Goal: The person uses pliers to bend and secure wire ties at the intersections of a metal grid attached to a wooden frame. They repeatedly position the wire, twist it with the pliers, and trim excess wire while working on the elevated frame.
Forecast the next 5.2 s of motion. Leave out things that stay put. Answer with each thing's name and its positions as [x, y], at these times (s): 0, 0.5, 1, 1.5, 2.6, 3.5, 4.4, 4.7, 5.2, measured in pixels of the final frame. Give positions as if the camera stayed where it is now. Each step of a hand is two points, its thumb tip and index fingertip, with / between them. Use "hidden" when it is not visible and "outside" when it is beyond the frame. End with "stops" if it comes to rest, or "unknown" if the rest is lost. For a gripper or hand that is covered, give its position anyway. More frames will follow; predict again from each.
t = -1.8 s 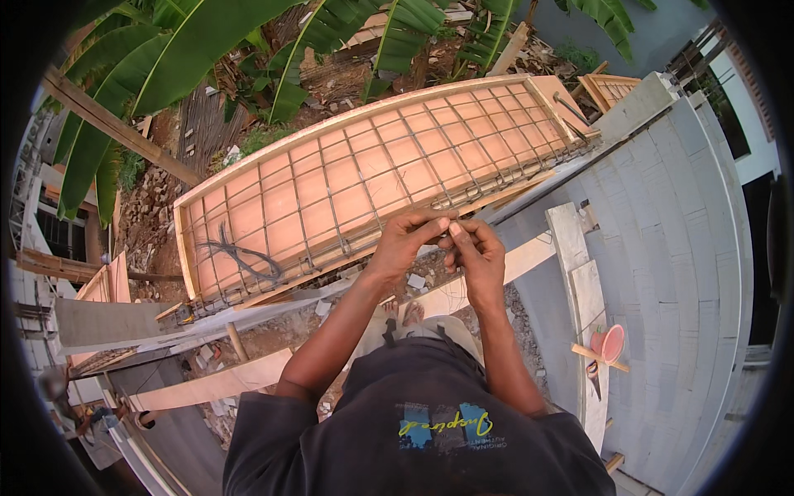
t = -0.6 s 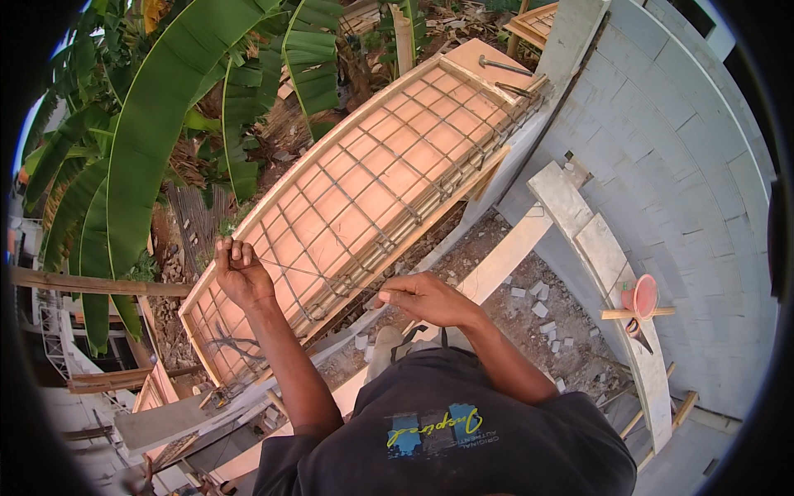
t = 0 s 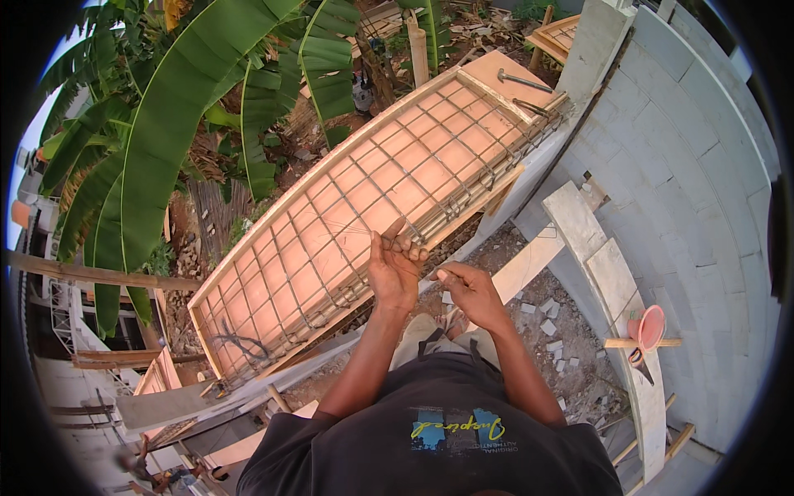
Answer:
thin metal tie wire: [382, 244] [366, 265] [455, 197] [529, 153] [525, 191] [522, 200] [477, 179] [478, 192] [510, 196]
left hand: [373, 232]/[401, 218] [329, 204]/[346, 190] [417, 167]/[418, 158] [495, 123]/[487, 120] [495, 143]/[491, 138] [470, 168]/[477, 167] [444, 159]/[443, 152] [444, 161]/[448, 152] [477, 155]/[481, 149]
right hand: [439, 273]/[435, 277] [409, 326]/[405, 331] [532, 241]/[520, 245] [595, 188]/[586, 199] [567, 234]/[570, 237] [578, 234]/[580, 236] [538, 198]/[536, 197] [541, 222]/[531, 228] [558, 226]/[554, 233]

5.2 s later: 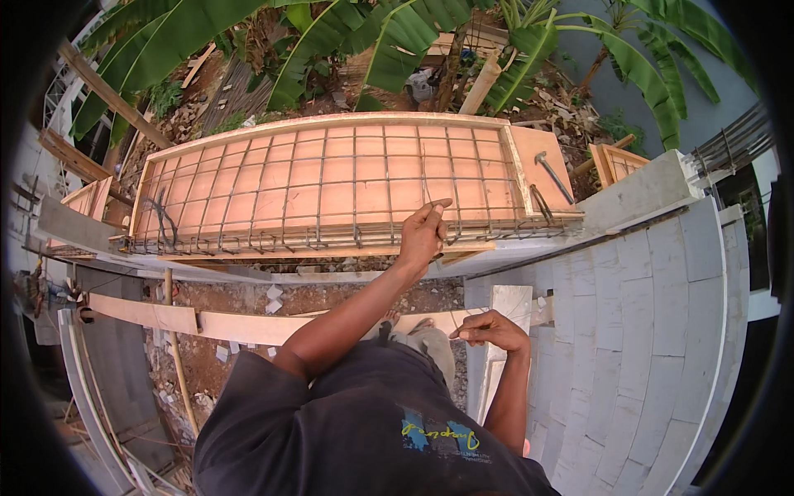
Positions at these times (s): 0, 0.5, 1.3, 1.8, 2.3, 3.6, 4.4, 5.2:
thin metal tie wire: [445, 267] [444, 263] [487, 264] [395, 225] [423, 257] [454, 257] [380, 251] [366, 236]
left hand: [443, 209]/[453, 205] [446, 210]/[457, 205] [450, 239]/[464, 241] [340, 156]/[346, 148] [412, 212]/[425, 205] [452, 220]/[463, 218] [373, 202]/[382, 197] [326, 226]/[332, 217]
right hand: [469, 325]/[463, 327] [461, 341]/[453, 333] [521, 292]/[520, 291] [470, 308]/[465, 303] [459, 306]/[450, 310] [462, 309]/[462, 311] [432, 310]/[433, 317] [445, 242]/[437, 248]

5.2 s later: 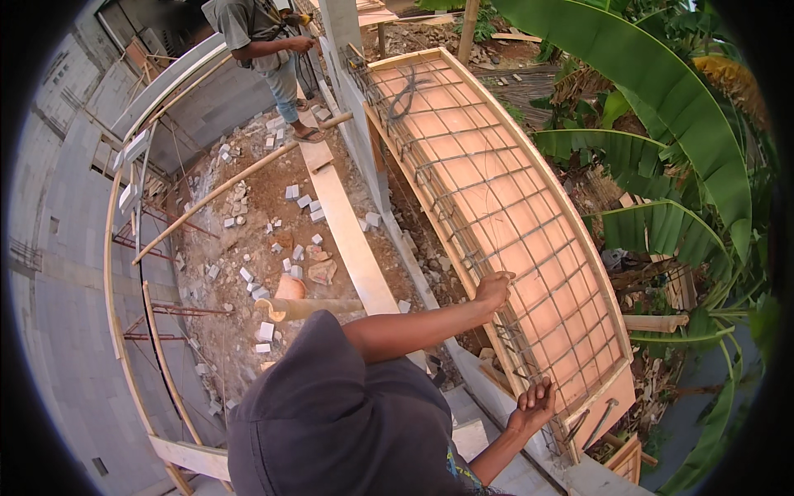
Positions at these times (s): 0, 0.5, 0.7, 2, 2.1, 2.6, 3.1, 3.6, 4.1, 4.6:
thin metal tie wire: [519, 316] [474, 340] [459, 342] [409, 243] [401, 238] [391, 237] [391, 228] [385, 228] [394, 293] [377, 299]
left hand: [509, 276]/[516, 275] [475, 277]/[482, 280] [445, 263]/[458, 266] [376, 212]/[382, 215] [378, 213]/[385, 214] [352, 202]/[359, 201] [349, 191]/[354, 191] [372, 174]/[369, 181] [409, 149]/[408, 143] [409, 156]/[407, 154]
right hand: [544, 383]/[536, 379] [472, 405]/[467, 403] [472, 415]/[467, 414] [444, 279]/[453, 265] [423, 266]/[428, 258] [429, 269]/[428, 270] [428, 264]/[426, 264] [422, 279]/[419, 283] [379, 318]/[375, 320] [358, 316]/[355, 317]

